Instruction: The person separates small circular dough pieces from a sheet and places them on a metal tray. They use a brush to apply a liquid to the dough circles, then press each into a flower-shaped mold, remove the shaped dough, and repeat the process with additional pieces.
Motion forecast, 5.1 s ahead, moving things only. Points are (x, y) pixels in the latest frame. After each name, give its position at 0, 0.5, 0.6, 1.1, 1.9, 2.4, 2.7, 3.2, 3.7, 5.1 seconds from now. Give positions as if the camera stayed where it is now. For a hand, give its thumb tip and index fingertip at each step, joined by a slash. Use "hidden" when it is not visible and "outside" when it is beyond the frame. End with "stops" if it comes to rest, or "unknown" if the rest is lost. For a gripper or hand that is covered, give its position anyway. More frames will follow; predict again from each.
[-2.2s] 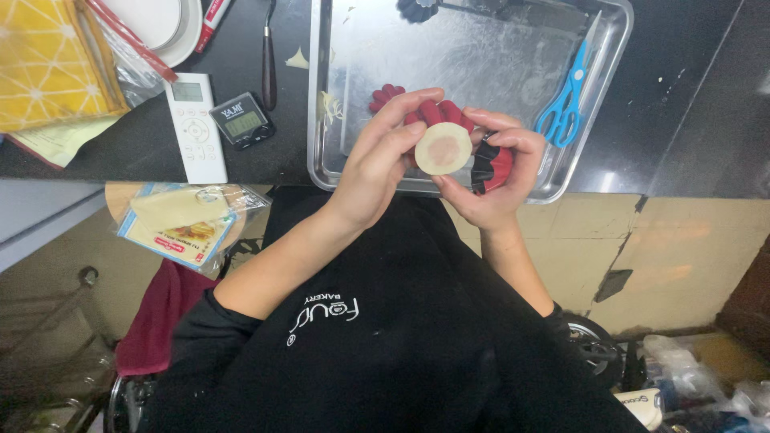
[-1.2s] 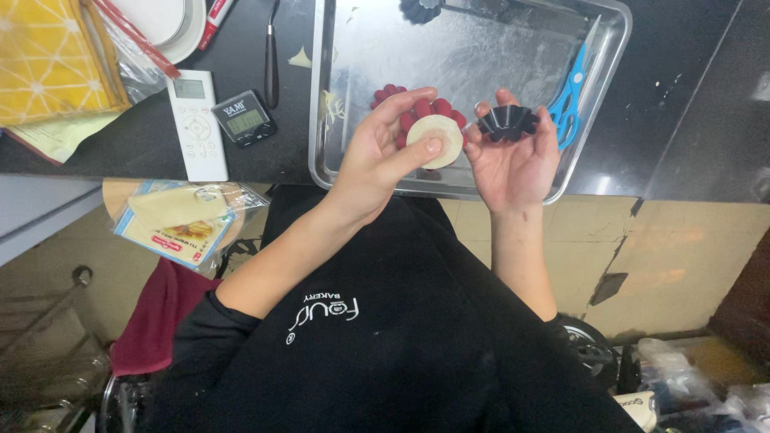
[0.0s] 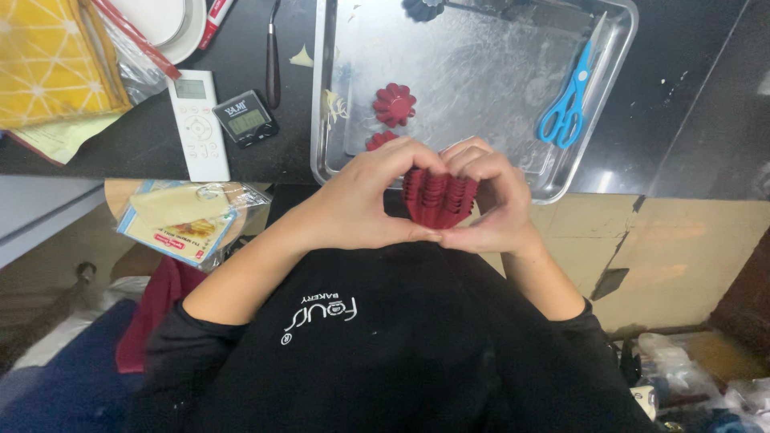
stack of red flower molds: (439, 198) (369, 76) (361, 41) outside stops
yellow patterned oven mitt: (54, 63) (54, 63) (54, 63) (54, 63) (54, 63) (55, 72) (29, 81) (51, 71) (62, 76) hidden
clear zip bag with red seal: (136, 58) (136, 58) (136, 58) (136, 58) (136, 58) (136, 58) (118, 55) (87, 82) (105, 85) (35, 78)
left hand: (431, 240)/(437, 176) (399, 92)/(369, 44) (399, 44)/outside (365, 21)/outside (169, 89)/(135, 77) outside (79, 34)/(62, 24) (107, 12)/(94, 20) (102, 28)/(87, 38) outside
right hand: (438, 236)/(466, 184) (410, 96)/(434, 36) (412, 17)/outside outside outside (180, 30)/(178, 14) outside/(98, 8) (91, 43)/(93, 45) (96, 23)/(117, 37) (142, 8)/(149, 3)

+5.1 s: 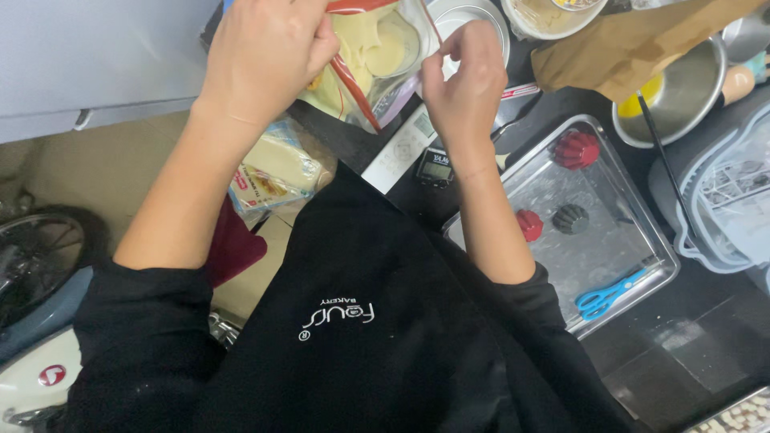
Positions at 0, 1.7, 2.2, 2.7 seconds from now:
clear zip bag with red seal: (367, 60) hidden (397, 103) (397, 103)
right hand: (438, 58)/(450, 62) (498, 123)/(504, 102) (548, 245)/(556, 233) (552, 311)/(565, 307)

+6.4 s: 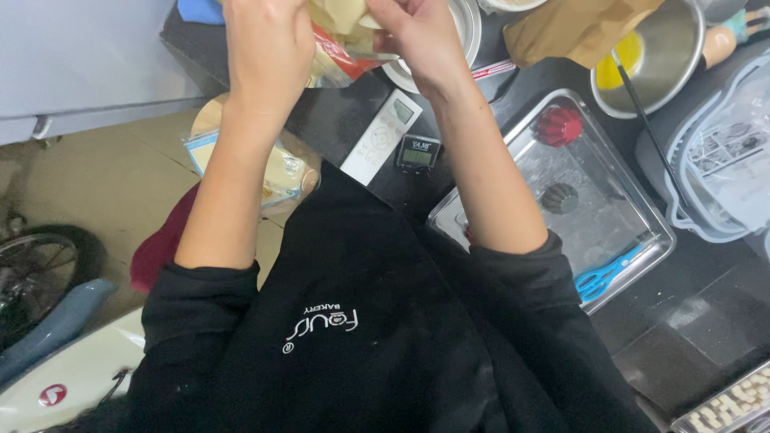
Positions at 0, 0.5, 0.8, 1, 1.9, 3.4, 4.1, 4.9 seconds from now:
clear zip bag with red seal: (343, 42) (348, 51) (353, 49) (348, 51) (325, 60) stops
dough circle: hidden hidden hidden hidden hidden (614, 266) (610, 274) (581, 283)
right hand: outside (374, 10)/(382, 4) outside (414, 1)/(402, 5) (534, 246)/(532, 246) (567, 245)/(570, 238) (575, 256)/(594, 248) (557, 274)/(564, 267)

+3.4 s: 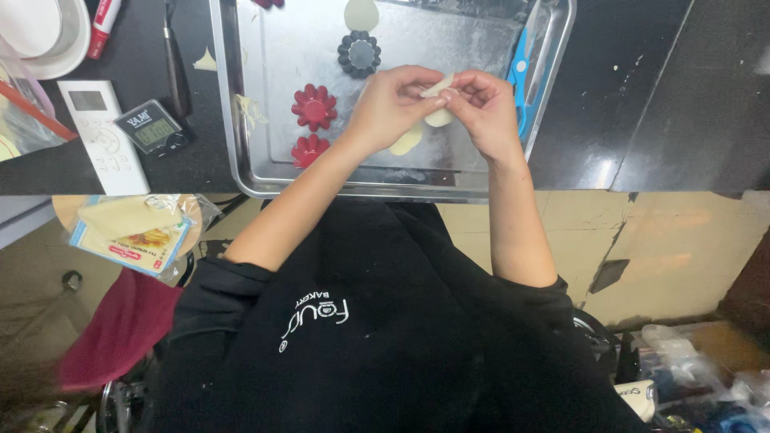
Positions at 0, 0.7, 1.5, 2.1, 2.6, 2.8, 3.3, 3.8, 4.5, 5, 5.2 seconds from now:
dough circle: hidden (414, 44) (414, 44) (411, 49) (471, 28) (475, 42) (446, 42) stops
dough circle: hidden (415, 62) (415, 62) (410, 67) (452, 54) (454, 61) (444, 72) (462, 73) stops
dough circle: hidden hidden (416, 76) (432, 71) (446, 66) (444, 71) (435, 91) hidden hidden (396, 91) (396, 91)
dough circle: hidden hidden (400, 123) (373, 116) stops
dough circle: (438, 89) (455, 100) (463, 128) (447, 125) stops
dough circle: hidden hidden (409, 132) (409, 132) (409, 132) (409, 132) (409, 132) (409, 132) (436, 142) (421, 144) (434, 138)
left hand: (447, 90)/(444, 68) (440, 92)/(443, 88) (396, 111)/(399, 101) unknown
right hand: (441, 91)/(441, 81) (461, 96)/(478, 71) (472, 128)/(477, 113) (400, 37)/(415, 27) (466, 17)/(472, 8) (480, 37)/(485, 29) (442, 61)/(447, 43) (457, 86)/(478, 64) (445, 134)/(450, 125) (421, 163)/(436, 149) (445, 143)/(451, 135)

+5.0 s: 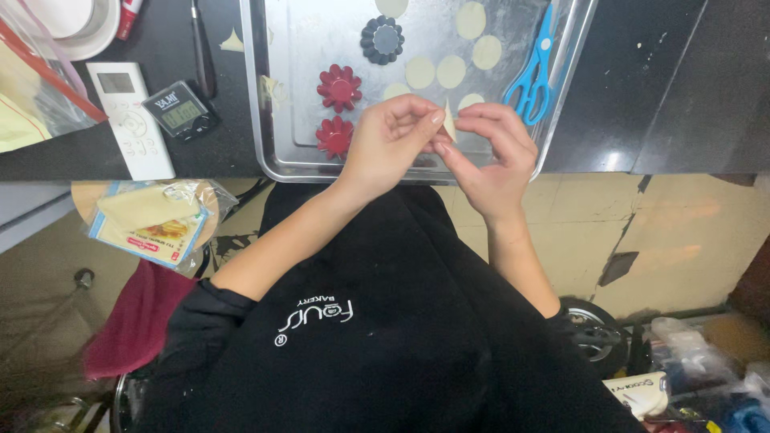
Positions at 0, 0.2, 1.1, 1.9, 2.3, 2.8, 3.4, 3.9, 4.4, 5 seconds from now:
clear zip bag with red seal: (42, 84) (42, 84) (42, 84) (42, 84) (42, 84) (33, 67) stops
dough circle: (449, 121) (461, 117) hidden (455, 152) stops
dough circle: hidden (429, 118) (436, 115) (444, 119) (358, 109) hidden hidden hidden hidden hidden
black-handled fan brush: hidden hidden hidden hidden hidden hidden hidden hidden (528, 138) (508, 156)
left hand: (435, 118)/(441, 118) (424, 126)/(428, 121) (424, 129)/(427, 107) (420, 138)/(425, 126) (325, 101)/(325, 97) (8, 43)/outside (244, 74)/(236, 54) (331, 117)/(330, 105) (379, 98)/(379, 87) (347, 110)/(347, 102)
right hand: (447, 142)/(463, 127) (471, 123)/(476, 114) (435, 119)/(441, 105) (456, 116)/(458, 111) (355, 106)/(353, 85) (46, 36)/outside outside unknown

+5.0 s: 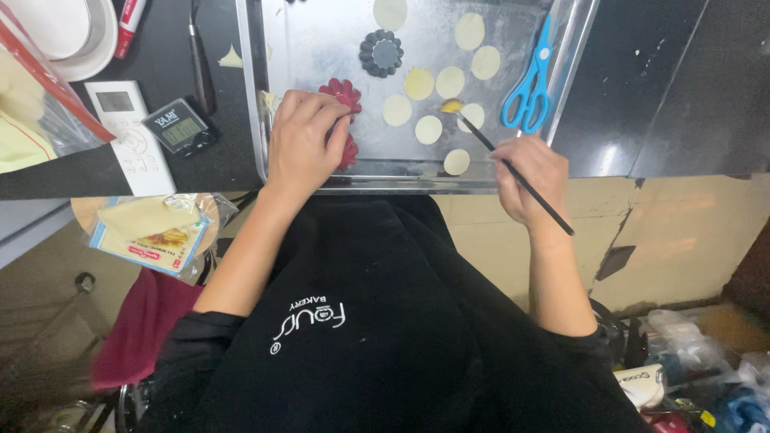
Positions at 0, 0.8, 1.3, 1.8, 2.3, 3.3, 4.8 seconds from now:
black-handled fan brush: (508, 166) (474, 147) (469, 94) (456, 74) (533, 100) (507, 121) (437, 187)
left hand: (346, 122)/(347, 114) (333, 127)/(333, 118) (320, 128)/(320, 120) (380, 77)/(390, 49) (371, 77)/(382, 57) stops
right hand: (500, 154)/(502, 150) (476, 151)/(476, 146) (457, 90)/(455, 82) (462, 80)/(462, 75) (520, 102)/(519, 97) (512, 112)/(503, 117) (437, 182)/(438, 175)

